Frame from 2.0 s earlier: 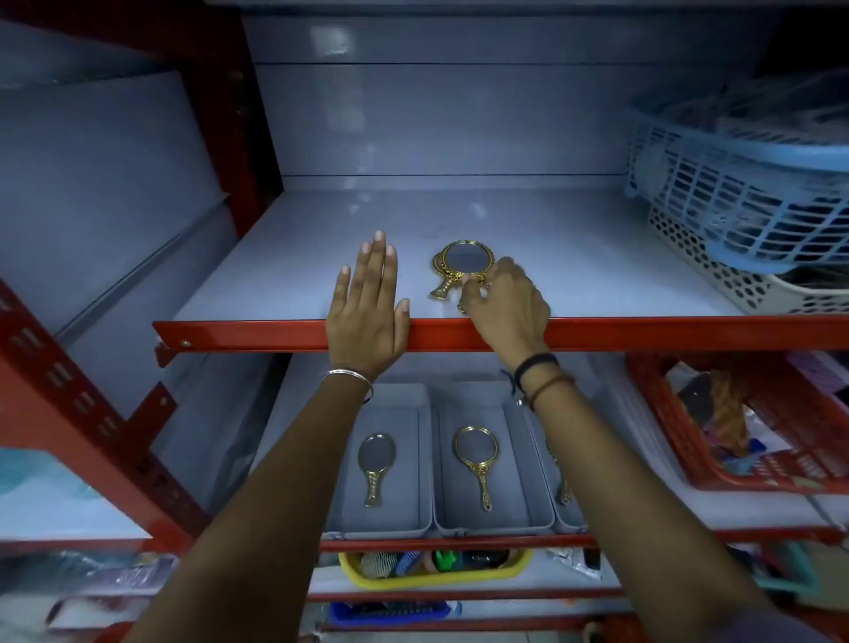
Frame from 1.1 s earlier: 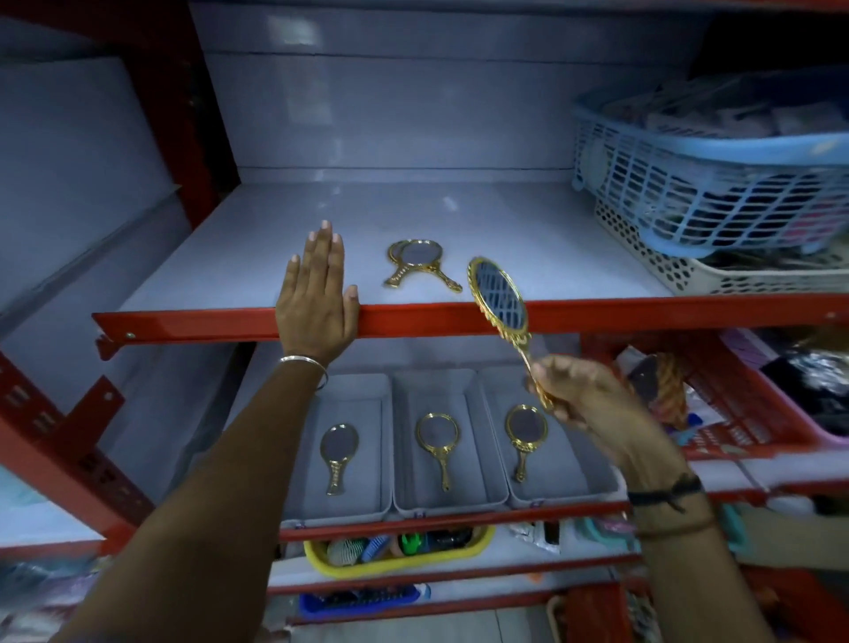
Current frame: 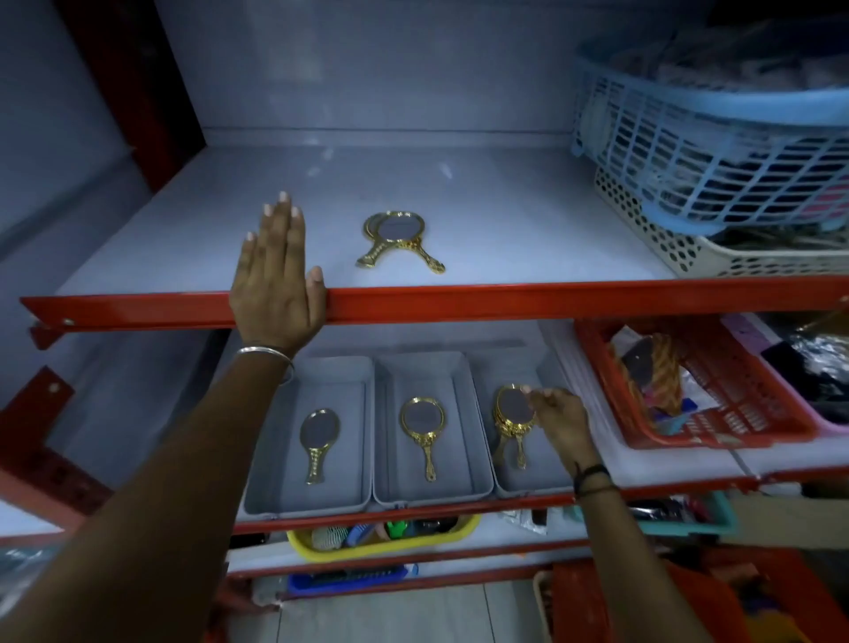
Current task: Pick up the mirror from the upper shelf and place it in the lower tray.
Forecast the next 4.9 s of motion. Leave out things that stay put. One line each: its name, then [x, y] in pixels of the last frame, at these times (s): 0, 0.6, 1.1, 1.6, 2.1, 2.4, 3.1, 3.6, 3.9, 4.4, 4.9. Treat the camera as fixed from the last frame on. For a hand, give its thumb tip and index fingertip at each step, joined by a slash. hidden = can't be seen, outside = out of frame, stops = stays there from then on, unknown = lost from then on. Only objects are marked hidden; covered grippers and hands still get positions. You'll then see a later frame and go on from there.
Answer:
small gold hand mirror: [391, 235] [383, 234] [387, 216] [356, 410] [311, 438] stops
round gold hand mirror: [409, 243] [409, 243] [409, 243] [409, 243] [409, 243] [409, 243] [405, 231] [396, 196] [410, 312] [425, 420] [419, 430]
left hand: [309, 260]/[283, 206] [311, 266]/[290, 213] [312, 266]/[291, 213] [289, 265]/[272, 214] [288, 264]/[274, 213] [288, 264]/[275, 216] [287, 268]/[275, 222] [286, 268]/[271, 219] stops
right hand: [522, 386]/[536, 412] [354, 232]/[388, 228] [376, 229]/[390, 232] [359, 446]/[367, 456] [317, 463]/[310, 467] [310, 445]/[320, 456] [427, 244]/[435, 235] [397, 222]/[403, 232] [422, 357]/[417, 358] [420, 445]/[425, 443] [421, 447]/[428, 452]

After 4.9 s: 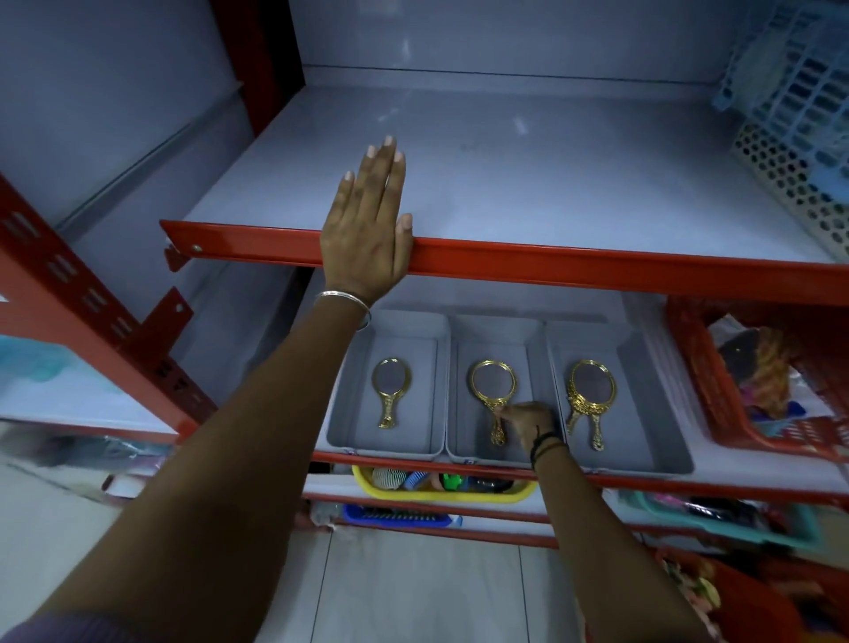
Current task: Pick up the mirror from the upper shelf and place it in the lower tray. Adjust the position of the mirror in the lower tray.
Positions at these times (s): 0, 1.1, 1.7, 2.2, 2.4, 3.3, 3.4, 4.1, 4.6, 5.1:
left hand: [403, 210]/[390, 156] [380, 394]/[378, 381] [385, 395]/[387, 373] [382, 399]/[387, 375] [382, 396]/[386, 378] [483, 413]/[479, 402] [484, 411]/[475, 398] [483, 405]/[469, 390] [474, 395]/[467, 383] [494, 371]/[494, 366]
right hand: [495, 411]/[503, 417] [416, 393]/[412, 385] [406, 396]/[408, 384] [401, 398]/[402, 388] [401, 396]/[401, 389] [508, 412]/[511, 414] [508, 420]/[511, 425] [501, 419]/[495, 427] [525, 398]/[524, 398] [541, 380]/[536, 374]

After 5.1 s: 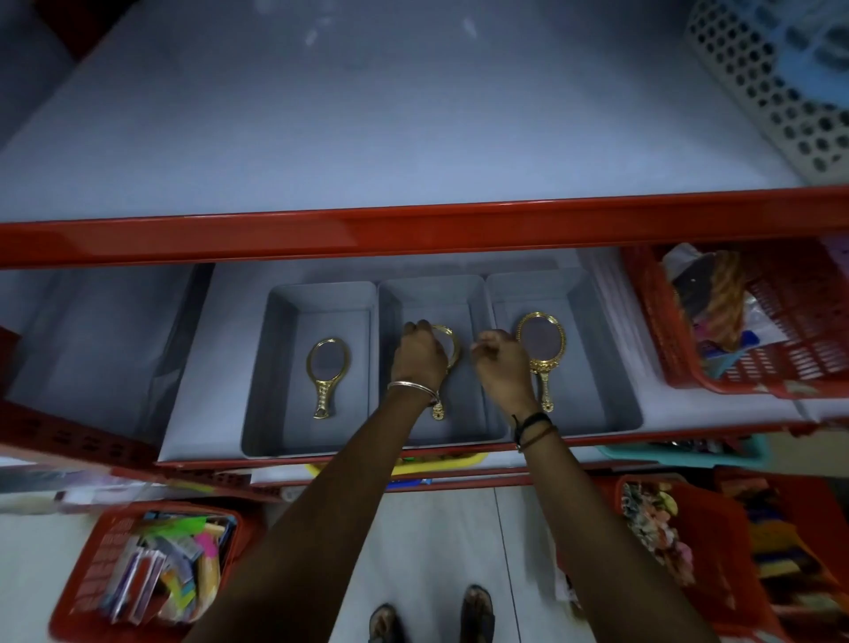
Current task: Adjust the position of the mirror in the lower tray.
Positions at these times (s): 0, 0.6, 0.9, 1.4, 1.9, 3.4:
left hand: [427, 344]/[428, 337] [539, 371]/[525, 368] [536, 377]/[536, 382] [536, 375]/[530, 365] [528, 362]/[519, 348] [521, 350]/[520, 355]
right hand: [478, 348]/[475, 340] [554, 388]/[550, 390] [567, 390]/[555, 395] [560, 392]/[553, 391] [571, 358]/[569, 368] [557, 357]/[553, 343]

